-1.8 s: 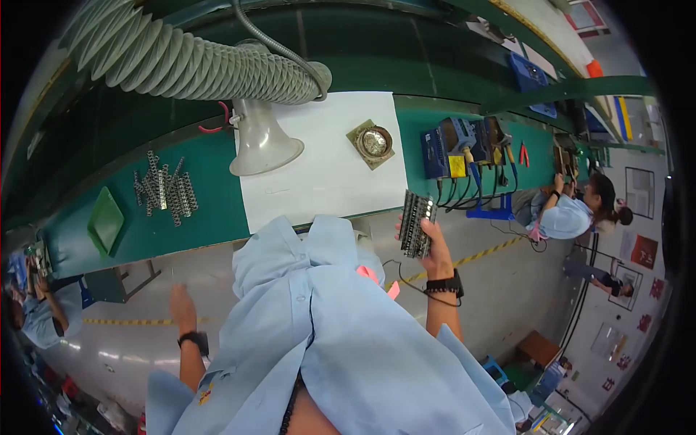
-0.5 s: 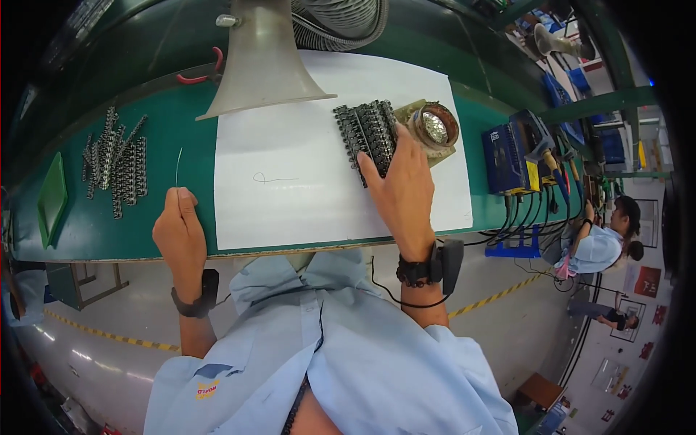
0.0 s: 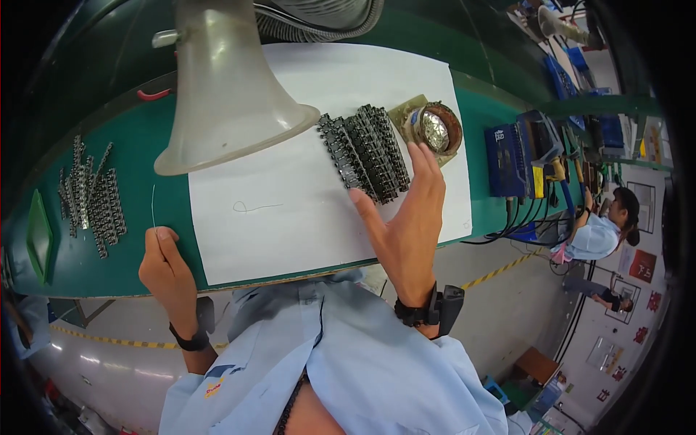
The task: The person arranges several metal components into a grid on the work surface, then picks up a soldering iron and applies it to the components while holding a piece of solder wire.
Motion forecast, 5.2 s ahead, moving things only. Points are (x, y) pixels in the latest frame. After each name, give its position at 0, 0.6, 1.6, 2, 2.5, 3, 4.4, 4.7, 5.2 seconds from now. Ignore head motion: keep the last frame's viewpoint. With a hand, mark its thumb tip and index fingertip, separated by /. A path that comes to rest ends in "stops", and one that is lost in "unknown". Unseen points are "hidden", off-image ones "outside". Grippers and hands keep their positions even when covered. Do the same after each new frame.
bunch of metal strips: (364, 153) (350, 99) (364, 115) stops
solder wire: (153, 209) (153, 210) (155, 210) (150, 211) (168, 201) (205, 199) (265, 210) (251, 211) (247, 213)
metal component strip: hidden hidden hidden (415, 121) (305, 185) (305, 185) (280, 208) (265, 203) (257, 204)
left hand: (161, 230)/(171, 241) (159, 230)/(171, 241) (161, 231)/(172, 240) (158, 231)/(169, 243) (169, 220)/(168, 252) (205, 216)/(199, 242) (277, 227)/(269, 210) (270, 225)/(252, 223) (260, 225)/(244, 216)
right hand: (367, 189)/(416, 149) (343, 123)/(379, 88) (398, 101)/(417, 99) (431, 99)/(449, 97) (335, 175)/(345, 161) (358, 202)/(366, 190) (390, 201)/(405, 185) (380, 201)/(393, 191) (412, 194)/(422, 190)

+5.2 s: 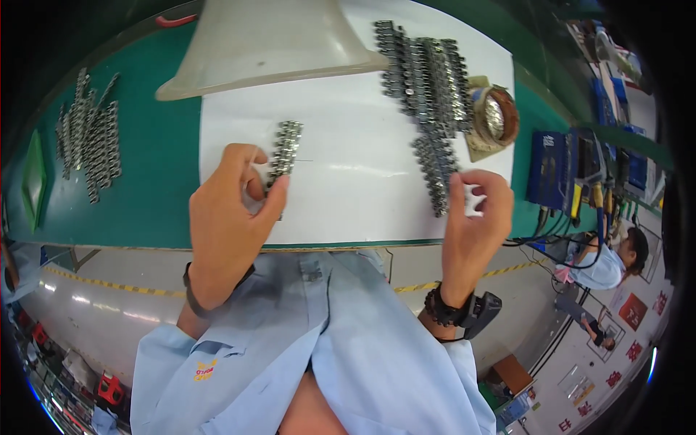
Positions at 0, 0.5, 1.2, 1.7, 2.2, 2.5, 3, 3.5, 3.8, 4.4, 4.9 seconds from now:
solder wire: (268, 165) (262, 167) (264, 165) (263, 166) (246, 160) (256, 155) (256, 154) (253, 152) (254, 148) (250, 154) (251, 155)
metal component strip: (283, 156) (286, 151) (289, 149) (286, 149) (283, 161) (285, 155) (282, 142) stops
metal component strip: hidden (372, 174) (308, 169) (304, 167) (302, 165) (303, 163) (301, 154) stops
metal component strip: hidden hidden (447, 162) (447, 162) (447, 162) (447, 162) (447, 162) (447, 162) (461, 182) (368, 167) (321, 157)
left hand: (282, 181)/(265, 167) (283, 181)/(269, 163) (287, 177)/(278, 144) (285, 176)/(274, 145) (272, 172)/(263, 150) (272, 175)/(269, 155) (276, 172)/(270, 141) stops
right hand: (459, 179)/(471, 177) (389, 178)/(398, 176) (309, 218)/(322, 148) (306, 216)/(317, 146) (308, 215)/(320, 144) (310, 214)/(320, 141) (297, 202)/(321, 131) (437, 173)/(460, 156) (451, 177)/(462, 170) (375, 204)/(382, 168) (435, 186)/(453, 168)

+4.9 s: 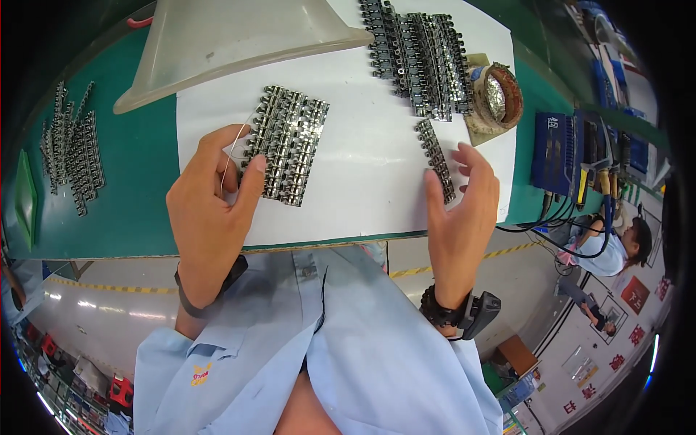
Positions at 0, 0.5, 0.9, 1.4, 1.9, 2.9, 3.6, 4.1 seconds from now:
metal component strip: (436, 161) (354, 166) (333, 150) stops
metal component strip: hidden hidden hidden (430, 26) (423, 193) (359, 151) stops
metal component strip: hidden hidden hidden hidden hidden hidden (480, 163) (411, 161)
right hand: (433, 174)/(451, 154) (376, 181)/(380, 160) (345, 171)/(356, 146) (433, 62)/(446, 64) (473, 178)/(468, 172) (387, 65)/(406, 50) (503, 138)/(498, 120) (427, 211)/(424, 147)

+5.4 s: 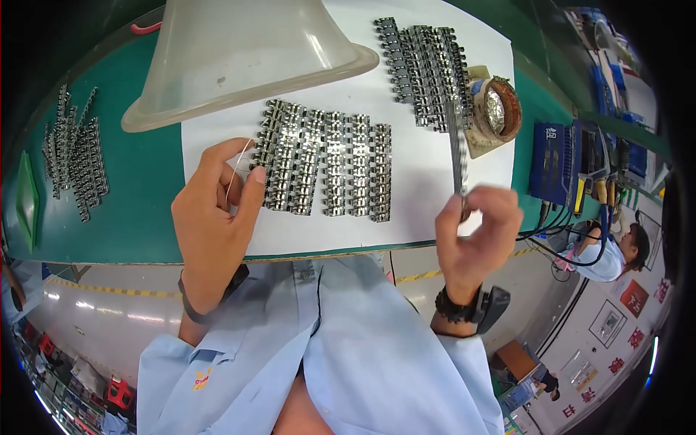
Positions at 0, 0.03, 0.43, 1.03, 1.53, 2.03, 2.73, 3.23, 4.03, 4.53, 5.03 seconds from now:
metal component strip: (457, 152) (456, 166) (403, 184) (398, 166) stops
metal component strip: hidden hidden hidden hidden (437, 64) (447, 185) (418, 177) stops
metal component strip: hidden hidden hidden hidden hidden hidden hidden (485, 161) (433, 175) stops
metal component strip: hidden hidden hidden hidden hidden hidden hidden hidden hidden (467, 87) (465, 178)
right hand: (451, 196)/(470, 198) (446, 205)/(462, 204) (411, 224)/(425, 189) (404, 87)/(420, 75) (469, 101)/(471, 101) (481, 176)/(482, 154) (444, 146)/(454, 133) (489, 204)/(484, 207) (422, 115)/(434, 103) (491, 120)/(491, 123) (463, 220)/(475, 203)

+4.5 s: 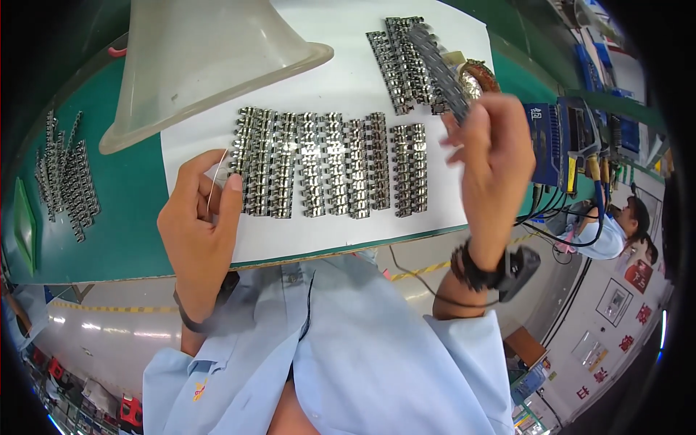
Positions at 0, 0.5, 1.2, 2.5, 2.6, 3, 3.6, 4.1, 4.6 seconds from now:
solder wire: (215, 175) (214, 163) (207, 159) (185, 171) (187, 172) (197, 177) (216, 187) (258, 225) (303, 261)
soldering iron: (595, 176) (595, 176) (596, 183) (581, 237) (588, 252) (416, 267) (431, 200) (370, 224) (374, 221)
metal component strip: (439, 74) (449, 169) (430, 161) stops
left hand: (234, 180)/(223, 157) (227, 178)/(218, 155) (200, 184)/(198, 189) (163, 198)/(167, 191) (175, 215)/(178, 206) (353, 282)/(353, 278) (183, 196)/(173, 198) (251, 248)/(246, 234) (272, 279)/(254, 263)
right hand: (470, 106)/(470, 109) (452, 212)/(464, 194) (598, 203)/(594, 189) (594, 244)/(587, 235) (599, 270)/(593, 254) (368, 273)/(381, 263) (442, 257)/(447, 205) (368, 284)/(379, 247) (352, 254)/(365, 249)

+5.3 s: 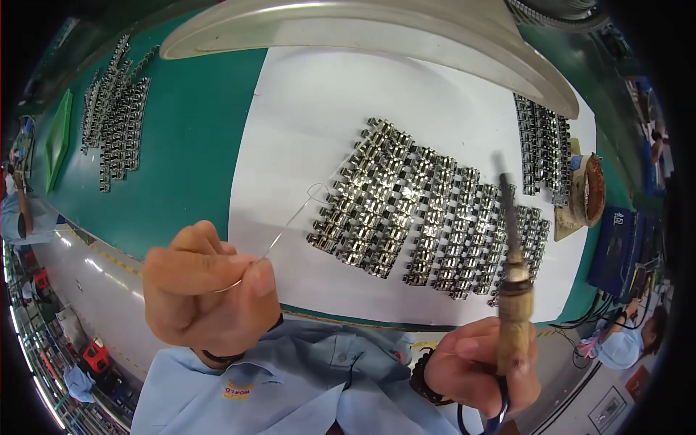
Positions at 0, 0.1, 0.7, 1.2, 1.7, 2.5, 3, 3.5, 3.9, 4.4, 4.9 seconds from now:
solder wire: (291, 220) (304, 220) (313, 210) (313, 206) (313, 209) (312, 205) (306, 207) (310, 205) (313, 202) (313, 199) (313, 195)
soldering iron: (515, 313) (494, 307) (476, 248) (464, 235) (460, 228) (462, 220) (484, 230) (472, 217) (467, 212) (476, 215) (466, 211)
left hand: (269, 253)/(237, 265) (277, 250)/(246, 262) (290, 244)/(258, 251) (285, 243)/(258, 251) (283, 247)/(263, 255) (283, 241)/(261, 242) (281, 239)/(256, 244) (285, 237)/(262, 240) (287, 235)/(263, 238) (289, 232)/(262, 238) (293, 229)/(271, 230)
right hand: (486, 415)/(545, 359) (487, 402)/(542, 327) (491, 315)/(515, 265) (489, 287)/(509, 251) (482, 275)/(506, 242) (502, 263)/(511, 228) (516, 271)/(519, 236) (513, 261)/(513, 225) (509, 253)/(512, 219) (523, 264)/(522, 224) (508, 253)/(511, 216)

